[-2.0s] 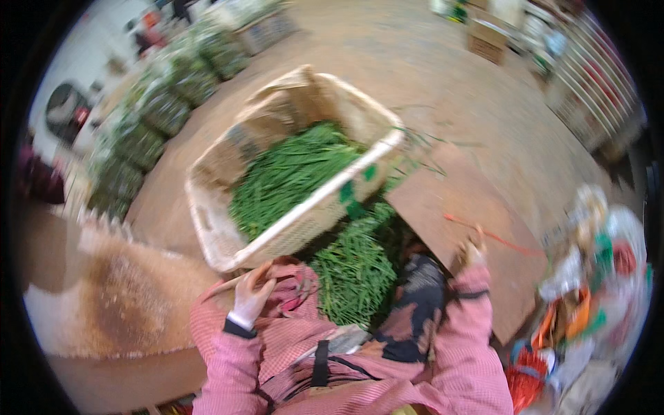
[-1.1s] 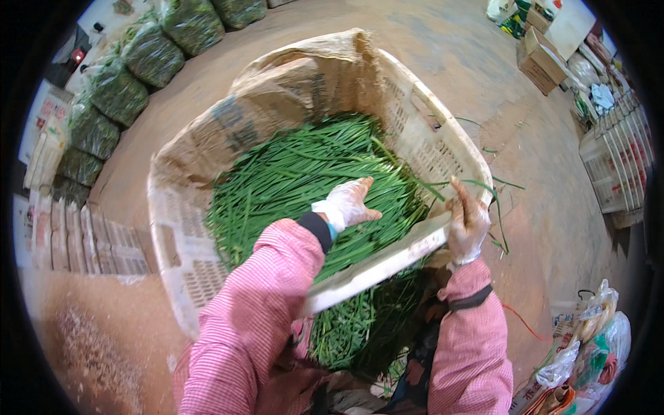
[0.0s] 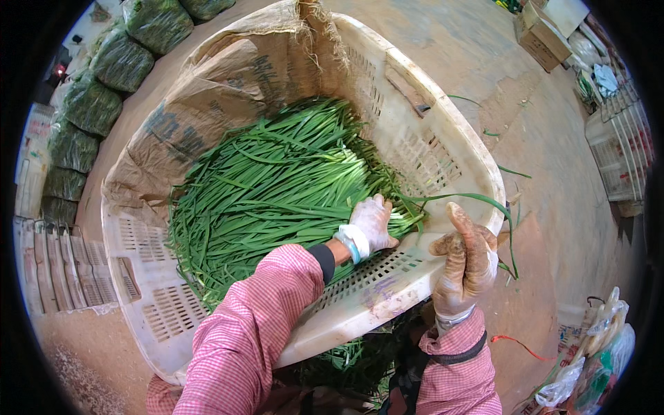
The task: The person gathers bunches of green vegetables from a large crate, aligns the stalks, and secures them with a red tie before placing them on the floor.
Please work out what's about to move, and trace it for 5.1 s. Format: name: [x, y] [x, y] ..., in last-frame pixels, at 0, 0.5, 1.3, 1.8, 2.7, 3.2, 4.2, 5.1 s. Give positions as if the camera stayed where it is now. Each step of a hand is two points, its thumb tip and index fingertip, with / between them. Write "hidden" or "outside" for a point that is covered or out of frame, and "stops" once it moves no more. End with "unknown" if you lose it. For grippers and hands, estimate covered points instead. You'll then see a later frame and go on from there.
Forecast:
white plastic crate with sack lining: [299, 197] [299, 200] [254, 202] [209, 327] stops
bunch of green garlic chives: [337, 233] [347, 244] [274, 237] [166, 262] [50, 316] hidden hidden outside
left hand: [395, 244]/[385, 204] [398, 245]/[386, 208] [313, 214]/[327, 176] [300, 225]/[305, 181] [210, 215]/[207, 144] unknown
right hand: [455, 239]/[453, 212] [456, 246]/[458, 215] [436, 231]/[453, 194] [281, 184]/[283, 176] [232, 144]/[250, 130] unknown

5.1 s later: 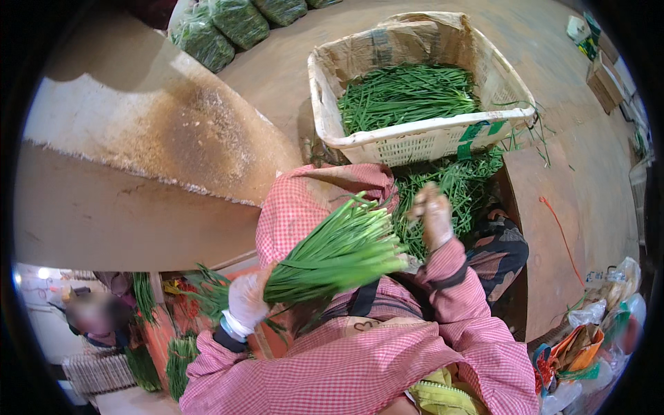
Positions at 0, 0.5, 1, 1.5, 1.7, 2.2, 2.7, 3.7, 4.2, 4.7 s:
bunch of green garlic chives: [316, 261] [312, 274] [310, 274] [325, 273] [316, 271] [313, 265] [324, 268] [331, 265] [335, 269] [344, 269]
left hand: [275, 292]/[274, 263] [269, 276]/[281, 256] [271, 285]/[273, 263] [302, 332]/[311, 305] [292, 334]/[303, 315] [298, 332]/[308, 311] [300, 335]/[311, 314] [313, 323]/[304, 297] [306, 313]/[298, 292] [299, 310]/[296, 288]
right hand: [423, 194]/[412, 196] [383, 250]/[374, 233] [458, 199]/[455, 198] [423, 181]/[418, 188] [433, 187]/[419, 194] [382, 217]/[373, 216] [365, 259]/[356, 239] [409, 221]/[415, 206] [382, 245]/[375, 237] [406, 213]/[391, 173]

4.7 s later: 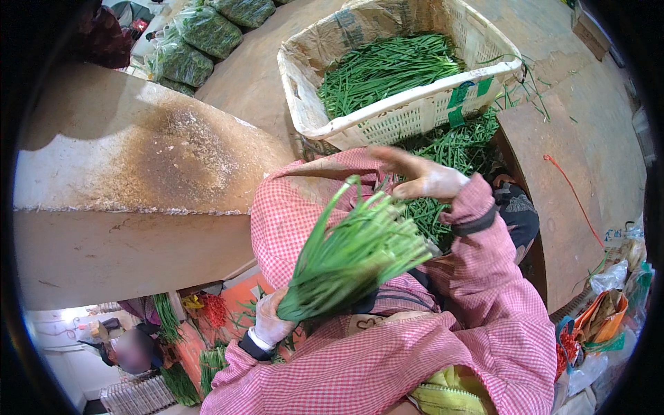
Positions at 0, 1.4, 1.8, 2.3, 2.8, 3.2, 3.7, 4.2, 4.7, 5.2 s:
bunch of green garlic chives: [342, 261] [382, 252] [369, 241] [368, 243] [367, 239] [383, 243] [381, 245] [386, 248] [374, 248] [383, 255]
left hand: [303, 310]/[297, 288] [344, 294]/[374, 263] [353, 277]/[371, 259] [342, 279]/[365, 259] [363, 284]/[365, 257] [353, 273]/[361, 256] [366, 280]/[358, 255] [368, 293]/[371, 255] [370, 289]/[368, 253] [360, 297]/[373, 266]
right hand: [392, 196]/[372, 155] [377, 179]/[342, 198] [393, 235]/[406, 211] [401, 231]/[409, 230] [387, 221]/[393, 200] [446, 169]/[438, 172] [398, 231]/[404, 210] [482, 135]/[486, 130] [383, 228]/[385, 223] [400, 181]/[398, 173]

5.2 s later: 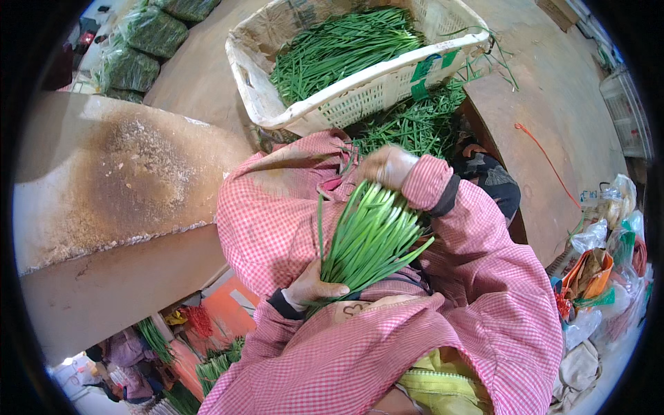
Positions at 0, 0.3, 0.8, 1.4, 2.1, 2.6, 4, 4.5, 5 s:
white plastic crate with sack lining: [355, 60] [355, 60] [355, 60] [355, 60] [365, 40] [371, 48] [344, 46] stops
bunch of green garlic chives: [363, 244] [334, 239] [430, 170] [547, 154] [540, 204] stops
bunch of green garlic chives: hidden hidden hidden hidden [367, 55] [374, 59] outside [155, 120] [257, 196]
left hand: [347, 291]/[353, 255] [323, 276]/[337, 255] [416, 238]/[411, 192] [538, 187]/[529, 152] [403, 66]/[388, 39] [389, 70]/[377, 53] outside [160, 139]/[174, 100] [281, 269]/[306, 244]
right hand: [368, 163]/[364, 155] [414, 199]/[433, 171] [401, 198]/[414, 160] [530, 159]/[544, 166] [476, 56]/[495, 42] [476, 76]/[485, 68] outside [206, 144]/[208, 75] [345, 152]/[347, 106]

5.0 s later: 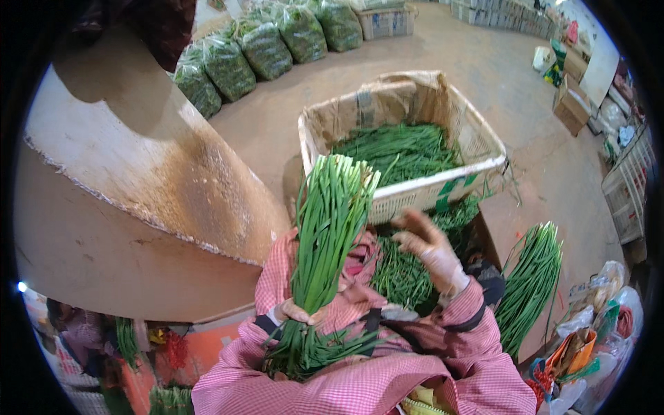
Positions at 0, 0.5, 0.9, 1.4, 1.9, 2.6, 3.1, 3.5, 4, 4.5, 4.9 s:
bunch of green garlic chives: [324, 254] [317, 290] [320, 295] [321, 307] [328, 309] [315, 310] [309, 305] [306, 309] [309, 310] [316, 301] [337, 313]
left hand: [321, 316]/[344, 303] [291, 357]/[308, 347] [300, 368]/[317, 348] [305, 363]/[314, 339] [307, 357]/[310, 336] [276, 333]/[283, 308] [266, 319]/[270, 297] [260, 317]/[268, 296] [262, 317]/[274, 297] [282, 341]/[286, 315] [306, 371]/[318, 346]
right hand: [398, 240]/[402, 209] [390, 230]/[390, 225] [364, 281]/[363, 259] [395, 261]/[398, 242] [361, 284]/[364, 263] [387, 288]/[387, 281] [394, 276]/[391, 276] [401, 255]/[396, 250] [388, 254]/[397, 240] [419, 251]/[427, 242] [425, 228]/[413, 230]

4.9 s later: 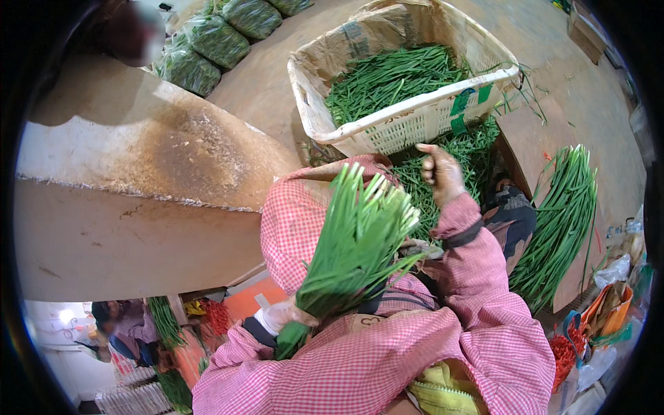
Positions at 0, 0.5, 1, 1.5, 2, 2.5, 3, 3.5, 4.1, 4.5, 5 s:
bunch of green garlic chives: [342, 254] [338, 251] [341, 255] [337, 254] [371, 239] [376, 242] [367, 240] [361, 242] [370, 241] [381, 237] [366, 250]
left hand: [314, 322]/[327, 293] [316, 317]/[327, 287] [315, 319]/[329, 287] [308, 331]/[334, 303] [320, 309]/[351, 290] [356, 263]/[371, 236] [351, 251]/[385, 247] [342, 258]/[374, 252] [359, 272]/[373, 249] [377, 273]/[389, 250] [317, 239]/[299, 180]
right hand: [425, 147]/[411, 151] [435, 141]/[431, 142] [398, 182]/[399, 182] [397, 184]/[398, 177] [396, 177]/[366, 182] [415, 193]/[386, 197] [412, 196]/[397, 188] [413, 229]/[409, 229] [426, 179]/[424, 172] [419, 207]/[402, 185] [397, 195]/[392, 178]

